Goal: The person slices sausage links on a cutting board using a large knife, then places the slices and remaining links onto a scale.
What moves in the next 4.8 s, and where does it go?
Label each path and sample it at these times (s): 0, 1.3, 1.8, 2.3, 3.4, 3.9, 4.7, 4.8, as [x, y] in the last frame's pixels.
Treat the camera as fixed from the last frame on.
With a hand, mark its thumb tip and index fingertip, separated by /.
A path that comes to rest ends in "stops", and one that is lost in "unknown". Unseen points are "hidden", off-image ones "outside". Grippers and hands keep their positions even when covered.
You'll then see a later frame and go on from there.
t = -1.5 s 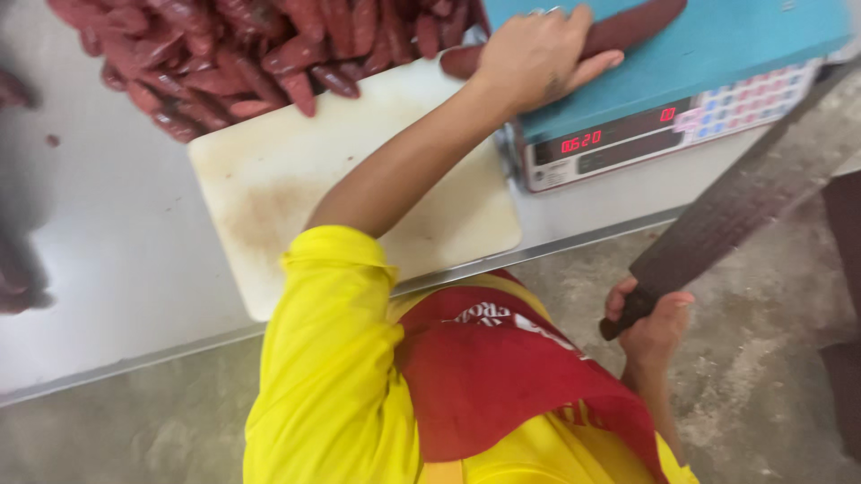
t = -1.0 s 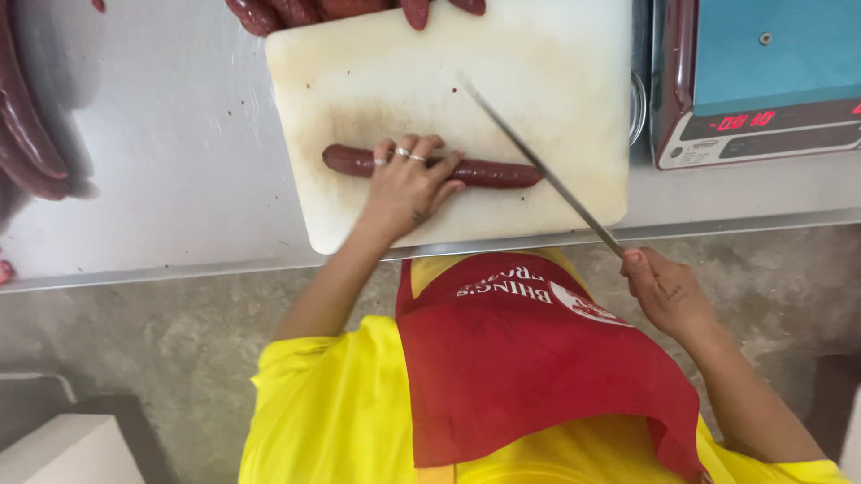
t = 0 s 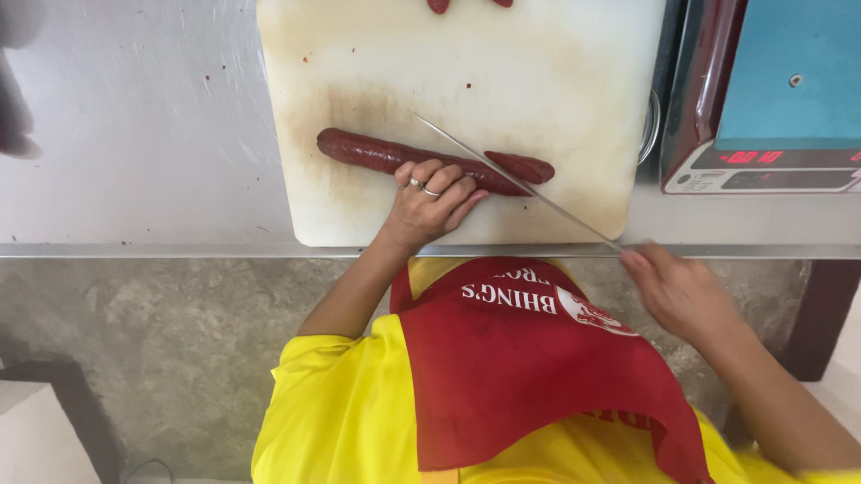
large knife with dark handle: [545, 199] [498, 183] [571, 246] [435, 142] [540, 226] [463, 148] [443, 154] [510, 205]
dark red sausage link: [433, 163] [438, 159] [458, 162] [468, 161] [501, 160] [511, 153] [524, 150] [526, 154]
left hand: [484, 190]/[474, 183] [470, 186]/[460, 177] [462, 185]/[454, 177] [458, 188]/[451, 179] [455, 185]/[450, 178] [446, 180]/[443, 172] [435, 178]/[426, 167] [433, 177]/[425, 163]
right hand: [625, 263]/[634, 260] [565, 236]/[579, 235] [652, 316]/[670, 315] [537, 220]/[532, 205] [621, 290]/[644, 293] [557, 225]/[567, 225] [541, 222]/[538, 205] [598, 274]/[614, 264]

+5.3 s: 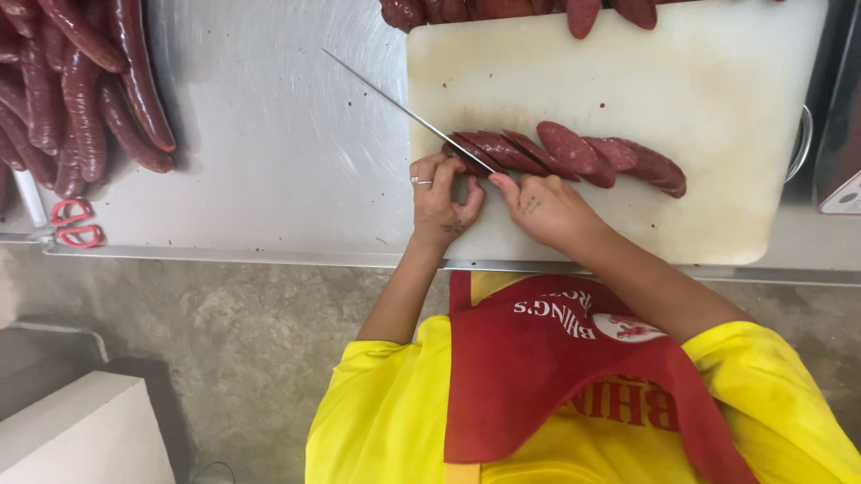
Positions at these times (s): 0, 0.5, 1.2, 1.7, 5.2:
large knife with dark handle: [428, 125] [690, 213] [514, 166] outside outside
dark red sausage link: [565, 156] [520, 145] [450, 62] hidden hidden
left hand: [471, 180]/[463, 167] [432, 135]/[421, 127] [465, 47]/[388, 5] outside outside
right hand: [509, 193]/[520, 188] [734, 285]/[697, 323] [538, 162]/[535, 220] outside/[684, 51] outside

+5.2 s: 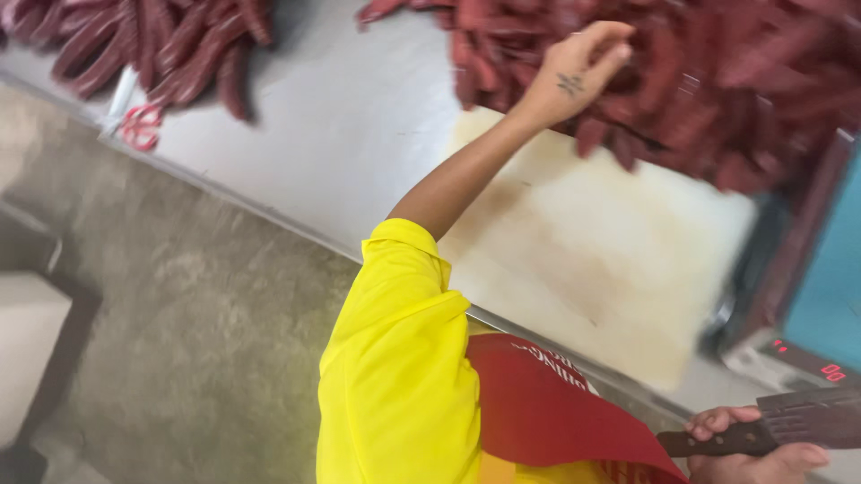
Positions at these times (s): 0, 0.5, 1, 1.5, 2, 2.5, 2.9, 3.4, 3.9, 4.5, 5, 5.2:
large knife with dark handle: [807, 419] [672, 232] [691, 266] [739, 312] [679, 253] [592, 321] [607, 376] [520, 247] [555, 306] [583, 354] [545, 300] [577, 345]
dark red sausage link: hidden hidden outside [525, 262] [505, 263] [478, 242] [465, 233] [470, 233] [472, 233] [482, 239] [498, 245] [501, 247]
left hand: [621, 55]/[622, 32] outside outside [498, 261]/[491, 239] [519, 294]/[527, 266] [505, 277]/[512, 258] [511, 277]/[511, 270] [504, 271]/[509, 266] [509, 270]/[509, 268] [501, 271]/[501, 264] stops
right hand: [813, 476]/[736, 432] [652, 295]/[606, 300] [675, 313]/[620, 322] [716, 380]/[650, 370] [672, 357]/[628, 372] [659, 404]/[652, 429] [677, 462]/[701, 476] [585, 332]/[593, 335] [610, 367]/[626, 380] [636, 427]/[664, 439] [604, 385]/[615, 382] [623, 415]/[646, 426]

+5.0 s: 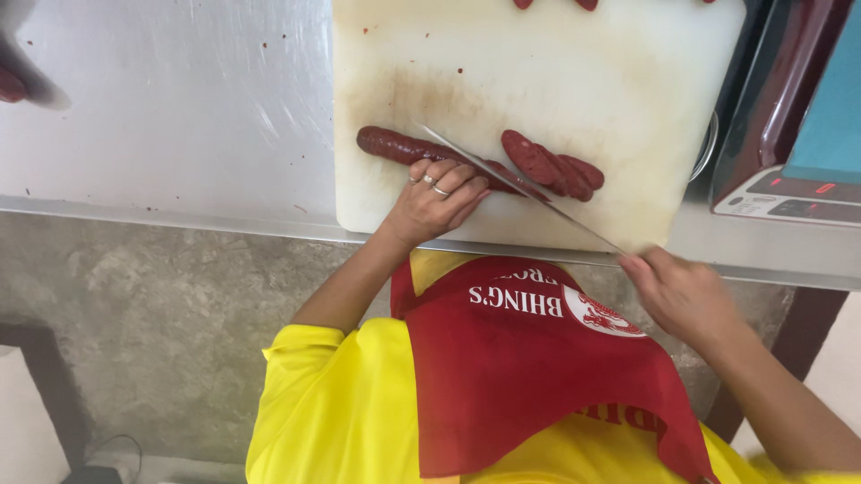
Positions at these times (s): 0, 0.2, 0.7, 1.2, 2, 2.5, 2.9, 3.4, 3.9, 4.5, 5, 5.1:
large knife with dark handle: [538, 199] [581, 233] [523, 198] [455, 141] [442, 119] [519, 191] [499, 166] [446, 142] [603, 214] [506, 171] outside outside
dark red sausage link: [478, 167] [481, 167] [503, 170] [521, 167] [550, 165] [566, 167] [569, 171] [568, 169] [508, 146] [436, 112] [486, 125] [486, 125]
left hand: [484, 189]/[484, 181] [488, 191]/[486, 184] [488, 190]/[479, 187] [496, 192]/[493, 188] [487, 188]/[490, 180] [488, 189]/[492, 181] [474, 185]/[478, 177] [472, 184]/[477, 173] [402, 137]/[391, 127] [442, 93]/[371, 51] outside [532, 58]/outside
right hand: [625, 273]/[632, 263] [646, 292]/[666, 290] [615, 269]/[615, 254] [546, 210]/[565, 216] [534, 201]/[550, 201] [592, 255]/[617, 262] [589, 246]/[602, 242] [526, 220]/[543, 225] [659, 260]/[633, 291] [547, 187]/[542, 240] outside/[714, 79] [794, 48]/[689, 106]

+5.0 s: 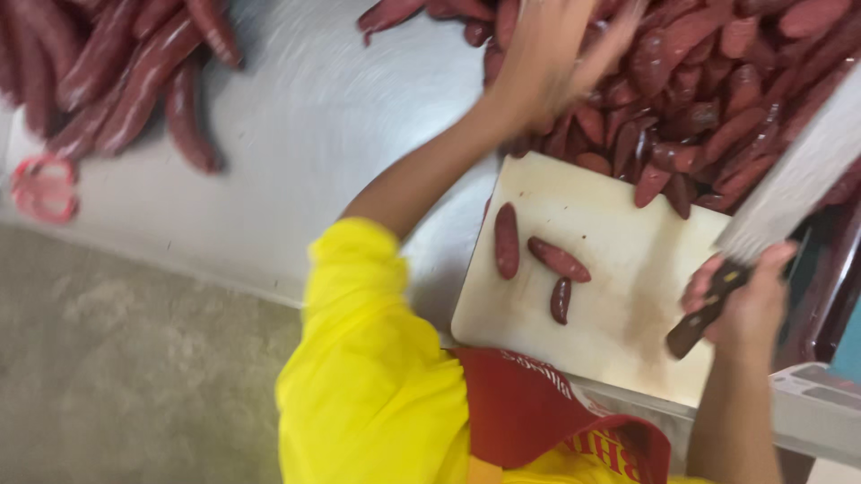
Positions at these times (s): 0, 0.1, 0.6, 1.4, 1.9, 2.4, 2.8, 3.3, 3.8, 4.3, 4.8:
large knife with dark handle: [787, 188] [775, 190] [754, 222] [736, 242] [752, 277] [674, 286] [621, 303] [592, 343] [538, 265] [597, 372] [565, 300]
dark red sausage link: hidden hidden hidden hidden [510, 86] [559, 268] [514, 260] [520, 258] [516, 257] [515, 255] [525, 257]
left hand: [625, 120]/[621, 38] [592, 228]/[615, 164] [584, 134]/[600, 114] outside [480, 140]/[469, 135] [553, 290]/[560, 259] [581, 324]/[569, 288] [571, 318]/[568, 305] [572, 318]/[572, 307] [567, 315]/[565, 304] [561, 308]/[565, 297]
right hand: [799, 250]/[714, 276] [768, 272]/[694, 291] [723, 312]/[660, 325] [705, 321]/[648, 330] [730, 341]/[671, 336] [705, 375]/[670, 386] [675, 392]/[657, 406] [664, 424]/[670, 433] [601, 344]/[606, 356] [660, 453]/[671, 463] [625, 384]/[623, 390]

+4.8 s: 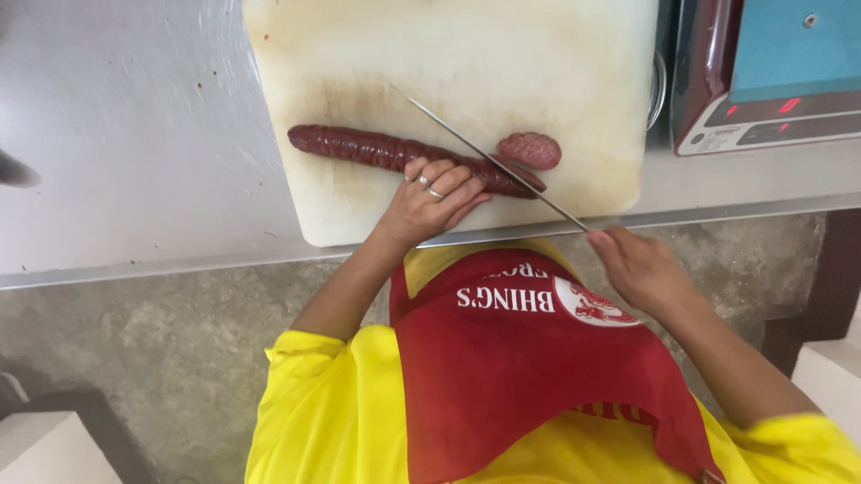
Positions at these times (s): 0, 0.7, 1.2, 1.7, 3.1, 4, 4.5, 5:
large knife with dark handle: [504, 171] [491, 167] [416, 121] [516, 196] [480, 153] [489, 160] [537, 200] [524, 186]
dark red sausage link: [417, 155] [429, 159] [441, 154] [452, 160] [482, 153] [507, 150] [522, 149] [516, 144]
left hand: [486, 192]/[481, 181] [482, 192]/[475, 180] [484, 192]/[479, 181] [480, 192]/[475, 180] [468, 184]/[459, 176] [468, 182]/[464, 173] [475, 182]/[472, 172] [450, 170]/[444, 158]
right hand: [595, 240]/[600, 242] [586, 244]/[590, 238] [515, 193]/[538, 205] [589, 254]/[609, 265] [571, 216]/[576, 222] [570, 221]/[574, 226] [609, 259]/[629, 267] [599, 240]/[605, 258]

